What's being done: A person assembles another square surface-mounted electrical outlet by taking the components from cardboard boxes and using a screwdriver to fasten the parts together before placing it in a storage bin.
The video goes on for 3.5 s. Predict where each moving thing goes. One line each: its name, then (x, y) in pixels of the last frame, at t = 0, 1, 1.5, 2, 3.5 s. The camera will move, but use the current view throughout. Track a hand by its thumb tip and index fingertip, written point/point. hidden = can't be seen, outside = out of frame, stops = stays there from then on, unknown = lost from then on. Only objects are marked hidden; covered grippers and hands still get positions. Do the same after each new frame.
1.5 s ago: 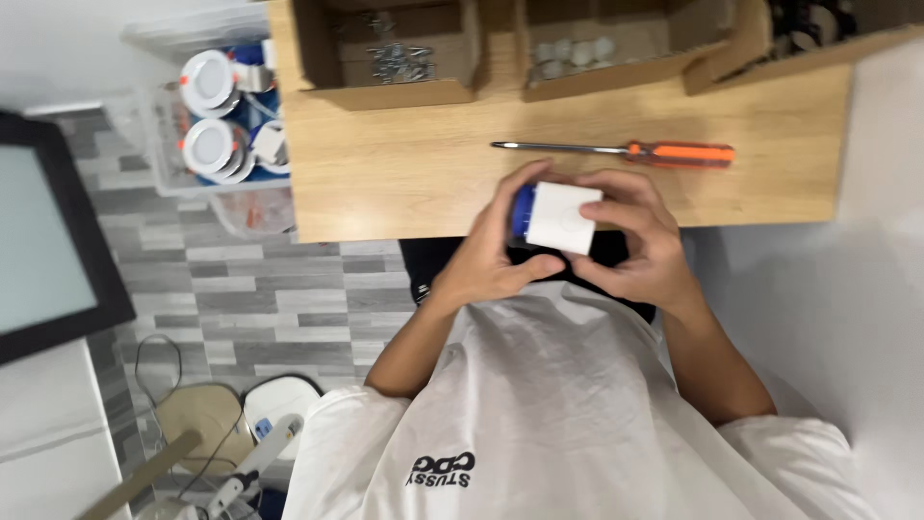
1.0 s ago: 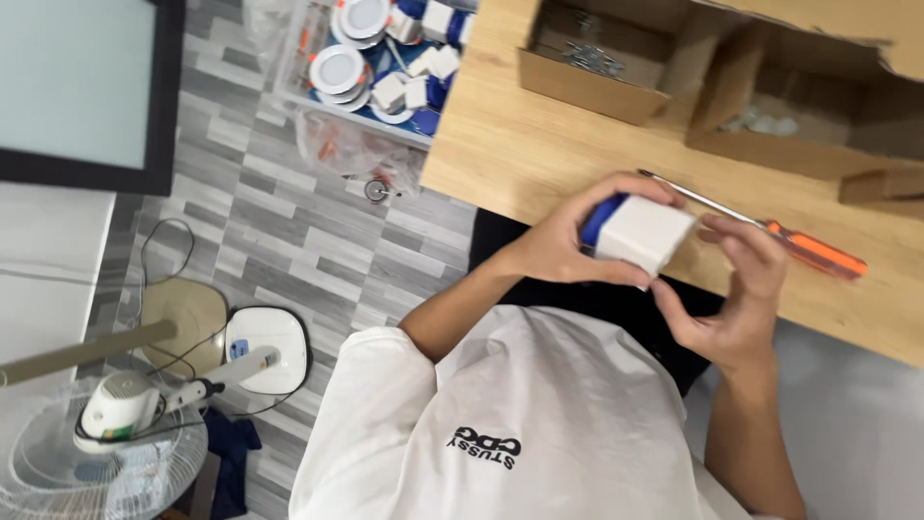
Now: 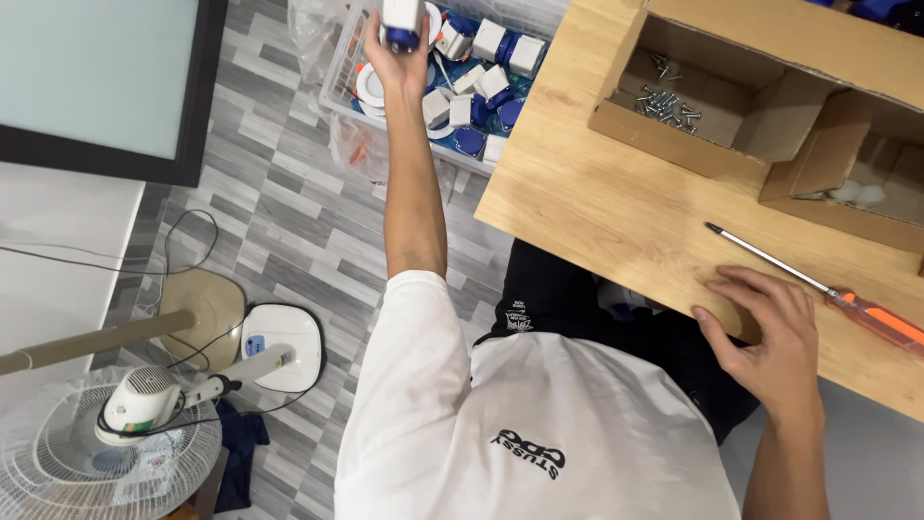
right hand: (703, 312)/(713, 298) (706, 315)/(715, 302) (719, 320)/(729, 304) (726, 316)/(729, 302) (796, 302)/(817, 292)

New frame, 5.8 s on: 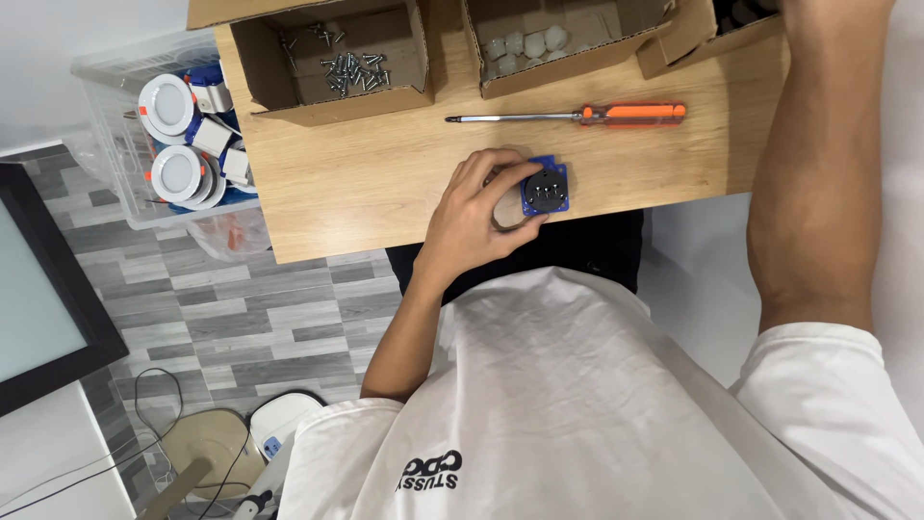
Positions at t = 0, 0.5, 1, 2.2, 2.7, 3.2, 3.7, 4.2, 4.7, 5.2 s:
black rubber gasket: hidden hidden (814, 29) (542, 186) stops
left hand: (545, 223)/(543, 175) (544, 225)/(542, 177) (549, 227)/(535, 172) (534, 205)/(543, 212) (529, 204)/(541, 209) (539, 216)/(534, 194) (543, 214)/(540, 202) (531, 213)/(533, 214) (531, 214)/(531, 216) (553, 227)/(518, 197)

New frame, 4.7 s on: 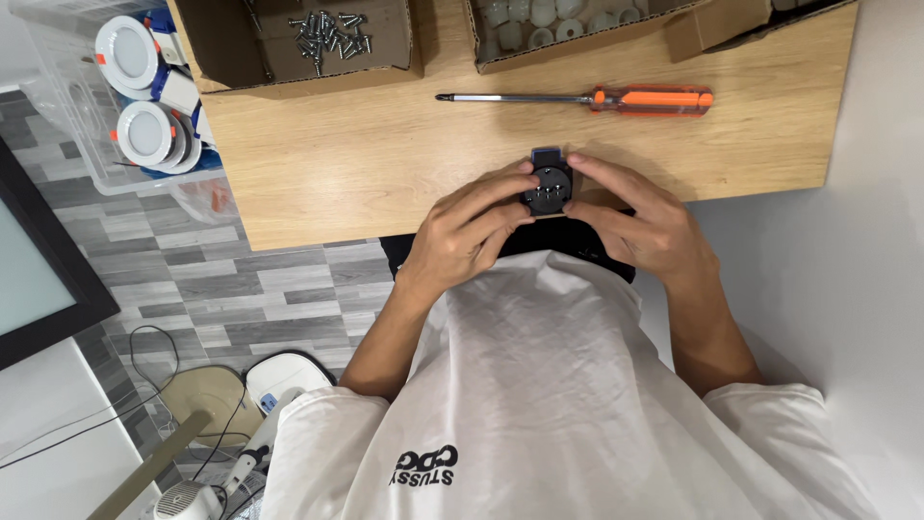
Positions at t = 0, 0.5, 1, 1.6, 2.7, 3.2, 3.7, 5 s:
blue socket faceplate with lid: (549, 183) (547, 186) (542, 188) (546, 192) (502, 188) (497, 181) (488, 172) (530, 206)
black rubber gasket: (549, 186) (546, 189) (543, 193) (545, 196) (501, 189) (500, 184) (490, 173) hidden
white square outlet housing: hidden hidden hidden hidden hidden hidden outside (549, 188)
left hand: (536, 217)/(536, 220) (560, 235)/(522, 199) (550, 218)/(527, 187) (531, 201)/(536, 191) (524, 226)/(507, 142) (513, 223)/(496, 136) (465, 191)/(483, 126) (549, 245)/(532, 177)
right hand: (583, 206)/(563, 212) (595, 187)/(580, 169) (573, 179)/(561, 172) (570, 180)/(559, 176) outside unknown

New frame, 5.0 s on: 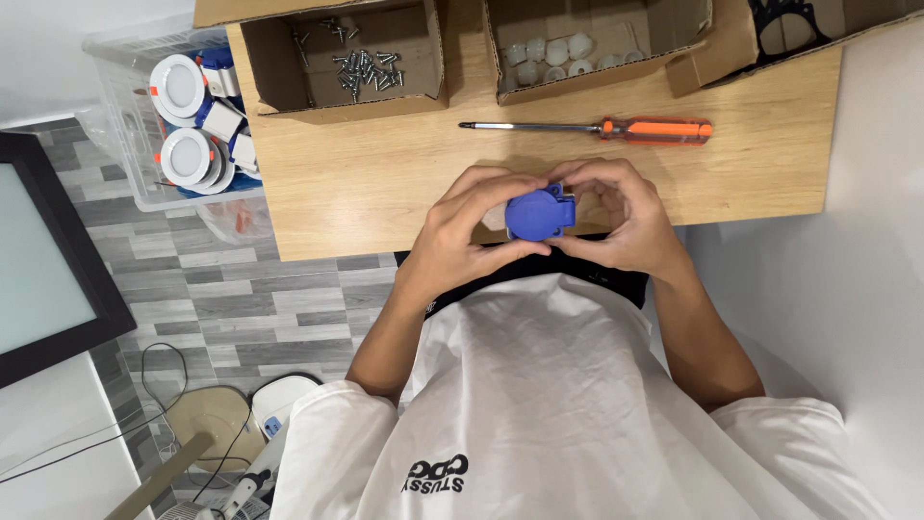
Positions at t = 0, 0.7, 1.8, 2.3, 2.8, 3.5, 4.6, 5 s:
blue socket faceplate with lid: (539, 214) (536, 205) (539, 217) (539, 217) (539, 217) (536, 209) (533, 231) (536, 241)
white square outlet housing: (556, 202) (534, 206) (536, 223) (536, 223) (536, 223) (533, 212) (540, 206) (545, 212)
white plastic cable gland nut: hidden hidden hidden (555, 23) (617, 104) (591, 195) (578, 211) (586, 220)
left hand: (556, 253)/(541, 189) (557, 241)/(550, 213) (504, 114)/(542, 108) (498, 115)/(540, 104) (509, 179)/(544, 161) (550, 240)/(547, 197) (547, 252)/(540, 225) (547, 262)/(542, 237)
right hand: (542, 248)/(568, 187) (545, 240)/(556, 208) (532, 44)/(529, 39) (557, 42)/(536, 42) (597, 109)/(607, 101) (593, 209)/(593, 197) (577, 221)/(582, 203) (605, 221)/(605, 244)

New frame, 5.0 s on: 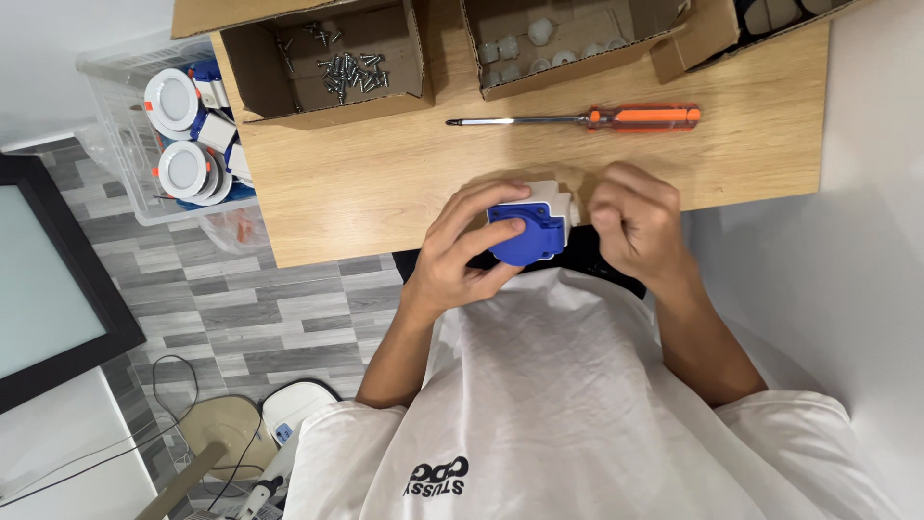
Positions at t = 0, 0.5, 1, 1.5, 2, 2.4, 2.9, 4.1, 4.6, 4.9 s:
blue socket faceplate with lid: (525, 234) (514, 237) (528, 250) (517, 236) (518, 214) (519, 209) (518, 204) (510, 212) stops
white square outlet housing: (533, 205) (522, 211) (525, 208) (514, 200) (515, 216) (515, 210) (515, 205) (507, 214) stops
orange-handled screwdriver: (577, 118) (577, 118) (577, 118) (577, 118) (581, 125) (577, 144) (416, 49) (560, 87) (647, 171) (658, 175)
small metal screw: hidden hidden hidden hidden hidden hidden hidden (354, 99) (428, 188) (432, 201)
left hand: (538, 255)/(531, 230) (531, 259)/(520, 234) (532, 261)/(538, 264) (530, 254)/(529, 239) (538, 241)/(522, 210) (534, 234)/(521, 203) (538, 235)/(523, 196) (467, 229)/(444, 191) (443, 204)/(428, 203) (440, 214)/(430, 214)
right hand: (595, 211)/(598, 234) (567, 233)/(557, 211) (579, 205)/(580, 259) (566, 210)/(556, 198) (642, 139)/(639, 120) (667, 166)/(701, 138) (477, 68)/(485, 61) (663, 104)/(727, 71) (796, 199)/(842, 133) (813, 186)/(852, 124)

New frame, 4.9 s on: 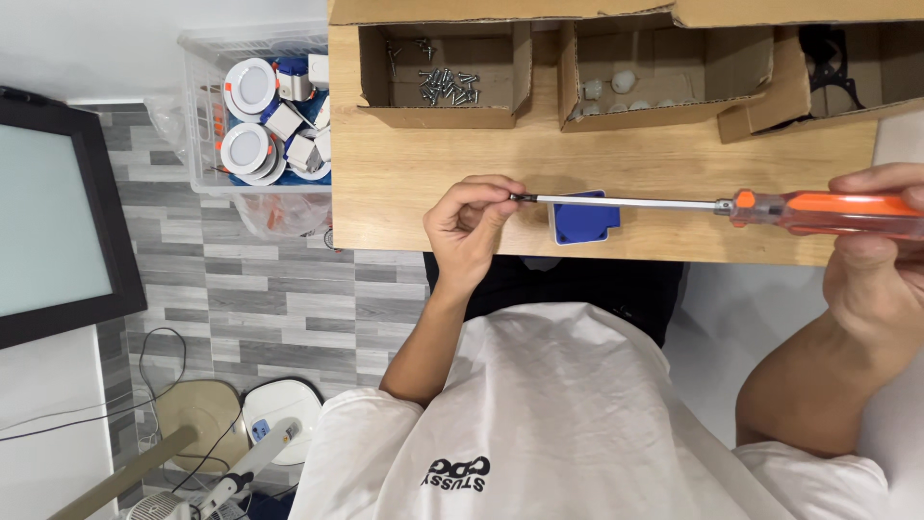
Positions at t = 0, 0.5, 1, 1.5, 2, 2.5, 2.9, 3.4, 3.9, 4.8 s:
orange-handled screwdriver: (725, 208) (749, 204) (785, 165) (725, 163) (685, 171) (694, 173) (684, 160) (696, 185) (684, 173) (683, 180)
small metal screw: (511, 196) (529, 206) (611, 186) (624, 194) (628, 194) (636, 191) (630, 194) (635, 193) (628, 197) hidden
left hand: (517, 209)/(508, 207) (537, 218)/(527, 218) (608, 265)/(583, 188) (601, 266)/(584, 198) stops
right hand: (873, 238)/(914, 187) (916, 237)/(855, 183) outside (795, 166)/(907, 47) (685, 180)/(778, 57) (745, 193)/(776, 62) (651, 159)/(752, 65) (751, 200)/(736, 100) (627, 174)/(741, 98) (620, 178)/(709, 124)

